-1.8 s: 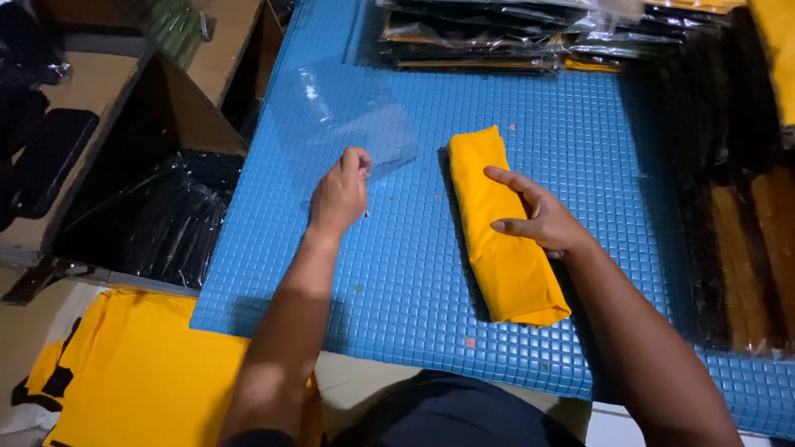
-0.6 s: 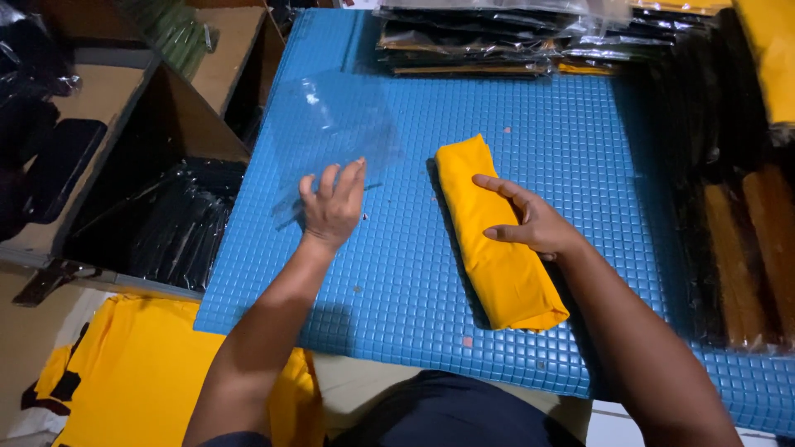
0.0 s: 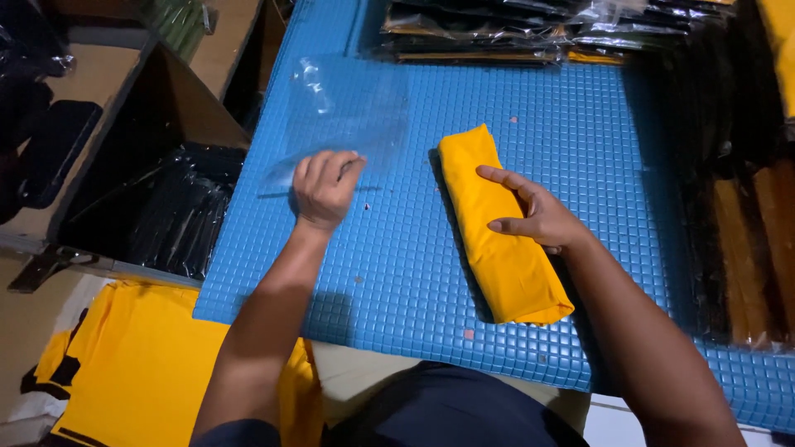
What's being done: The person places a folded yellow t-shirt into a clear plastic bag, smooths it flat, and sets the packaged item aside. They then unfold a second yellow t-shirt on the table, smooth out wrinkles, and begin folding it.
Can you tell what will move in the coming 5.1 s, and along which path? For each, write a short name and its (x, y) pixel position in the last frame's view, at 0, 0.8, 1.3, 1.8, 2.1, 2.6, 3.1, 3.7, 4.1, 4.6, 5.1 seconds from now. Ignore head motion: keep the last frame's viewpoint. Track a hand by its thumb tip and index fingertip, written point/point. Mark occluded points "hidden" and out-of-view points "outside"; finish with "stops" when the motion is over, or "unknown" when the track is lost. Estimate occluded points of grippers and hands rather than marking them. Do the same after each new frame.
folded yellow t-shirt: (497, 227) (497, 227) (496, 228) (499, 231) (487, 281) (445, 251) (441, 245) (420, 233) (396, 222) (389, 203) (406, 216)
left hand: (360, 154)/(362, 163) (356, 160)/(356, 171) (360, 167)/(358, 165) (365, 157)/(368, 162) (368, 154)/(377, 150) (360, 158)/(368, 144) (335, 159)/(356, 146) (347, 165)/(363, 153) (356, 165)/(370, 158) (370, 186)/(382, 178) (342, 188)/(346, 166)
right hand: (495, 228)/(485, 171) (495, 229)/(485, 173) (495, 228)/(484, 172) (498, 228)/(483, 173) (483, 288)/(435, 237) (440, 239)/(399, 207) (444, 229)/(402, 193) (415, 212)/(391, 177) (391, 204)/(382, 171) (389, 187)/(394, 157) (402, 203)/(404, 168)

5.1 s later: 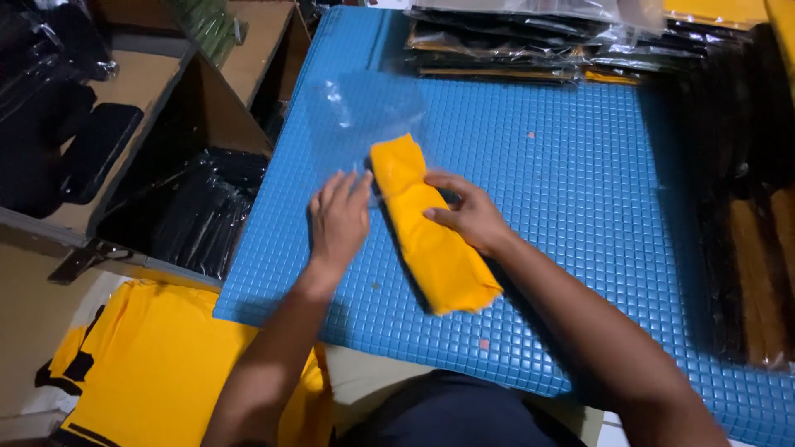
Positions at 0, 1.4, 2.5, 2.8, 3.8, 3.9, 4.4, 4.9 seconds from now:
folded yellow t-shirt: (426, 226) (421, 193) (384, 146) (388, 137) (460, 174) (465, 172) (463, 176) (472, 183)
clear plastic bag: (369, 139) (380, 158) (375, 155) (380, 152) (451, 197) (456, 196) (453, 187) (454, 188)
left hand: (365, 196)/(370, 176) (388, 226)/(400, 214) (389, 224)/(394, 205) (390, 227)/(395, 209) (435, 246)/(414, 226) (442, 246)/(420, 225) (440, 243)/(423, 222) (429, 228)/(428, 229)
right hand: (424, 213)/(426, 180) (441, 223)/(439, 199) (415, 200)/(413, 159) (431, 186)/(432, 160) (518, 226)/(529, 197) (521, 227)/(534, 206) (501, 239)/(500, 218) (504, 242)/(494, 224)

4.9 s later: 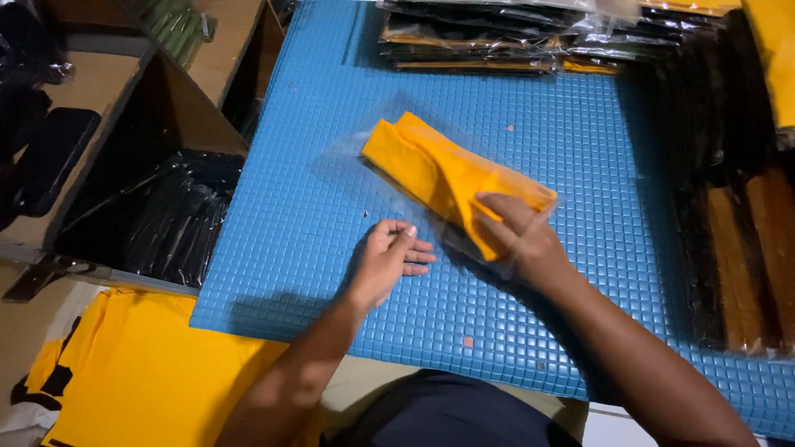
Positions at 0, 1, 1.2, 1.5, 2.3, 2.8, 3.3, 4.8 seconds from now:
folded yellow t-shirt: (452, 179) (453, 201) (452, 202) (447, 200) (450, 203) (458, 193) (450, 191) (431, 201)
left hand: (411, 226)/(411, 226) (398, 201)/(406, 204) (394, 209)/(399, 216) (391, 205)/(398, 215) (394, 207)/(399, 220) (379, 192)/(382, 195) (327, 137)/(342, 142) (417, 172)/(382, 144)
right hand: (487, 237)/(476, 219) (413, 186)/(396, 172) (406, 169)/(387, 150) (404, 163)/(402, 133) (430, 164)/(420, 151) (411, 168)/(400, 146) (393, 181)/(367, 151) (412, 250)/(406, 205)

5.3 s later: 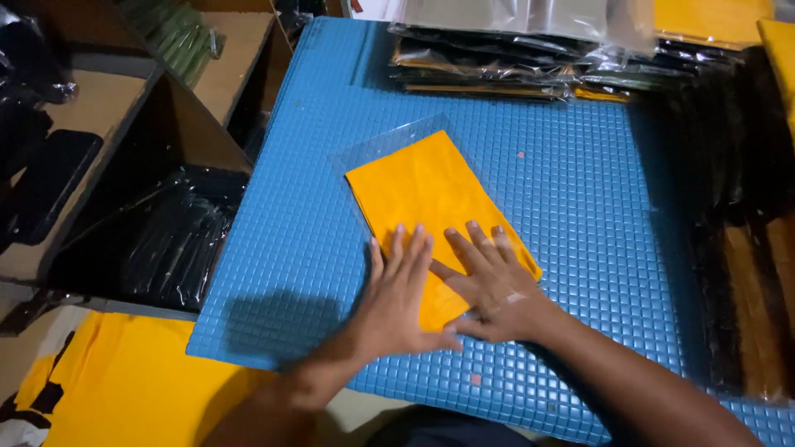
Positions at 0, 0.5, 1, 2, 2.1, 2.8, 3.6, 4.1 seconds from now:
folded yellow t-shirt: (437, 223) (428, 208) (420, 198) (416, 194) (415, 194) (409, 202) (408, 181) (409, 184)
clear plastic bag: (432, 219) (427, 213) (422, 209) (422, 211) (423, 209) (417, 215) (413, 194) (414, 197)
left hand: (467, 333)/(436, 238) (438, 320)/(457, 279) (428, 306)/(434, 262) (445, 328)/(437, 263) (435, 305)/(425, 245) (424, 169)/(419, 143) (479, 272)/(471, 196) (417, 296)/(441, 246)
right hand: (442, 330)/(426, 264) (433, 289)/(417, 250) (434, 272)/(405, 235) (444, 259)/(419, 221) (449, 261)/(418, 223) (446, 242)/(406, 230) (431, 241)/(418, 220) (422, 254)/(397, 223)

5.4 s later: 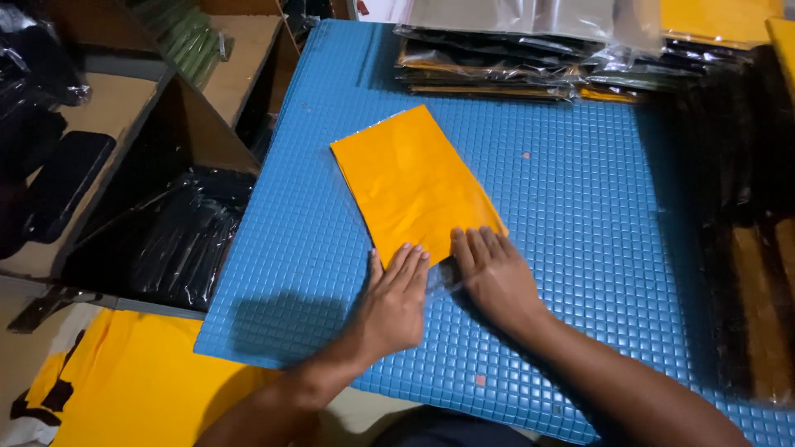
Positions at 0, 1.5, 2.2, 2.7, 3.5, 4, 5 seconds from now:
folded yellow t-shirt: (414, 189) (415, 206) (422, 208) (416, 206) (416, 206) (416, 206) (393, 212)
clear plastic bag: (419, 201) (420, 221) (426, 222) (421, 222) (421, 222) (421, 222) (393, 227)
left hand: (417, 296)/(428, 258) (396, 231)/(366, 210) (388, 157)/(349, 137) (376, 187)/(338, 159) (416, 305)/(361, 246) (403, 293)/(357, 240) (398, 181)/(374, 146)
right hand: (461, 263)/(455, 230) (453, 222)/(462, 196) (428, 155)/(435, 121) (445, 159)/(460, 121) (467, 304)/(480, 215) (516, 278)/(518, 224) (420, 274)/(424, 216)

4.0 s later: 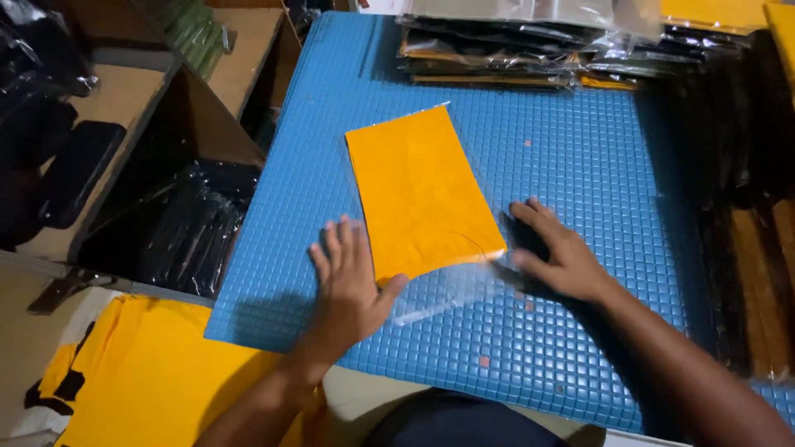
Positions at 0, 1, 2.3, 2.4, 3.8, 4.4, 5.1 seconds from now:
folded yellow t-shirt: (420, 194) (396, 200) (403, 208) (415, 222) (469, 204) (473, 207) outside
clear plastic bag: (425, 209) (396, 215) (406, 221) (421, 235) (481, 207) (482, 210) outside
left hand: (407, 277)/(361, 227) (400, 169)/(376, 137) (361, 220)/(346, 242) (372, 253)/(356, 270) (397, 166)/(388, 161) (411, 172)/(422, 170) outside
right hand: (517, 261)/(518, 209) (423, 259)/(426, 203) (442, 249)/(471, 256) (466, 251)/(496, 248) (574, 186)/(589, 129) (562, 231)/(557, 195) unknown

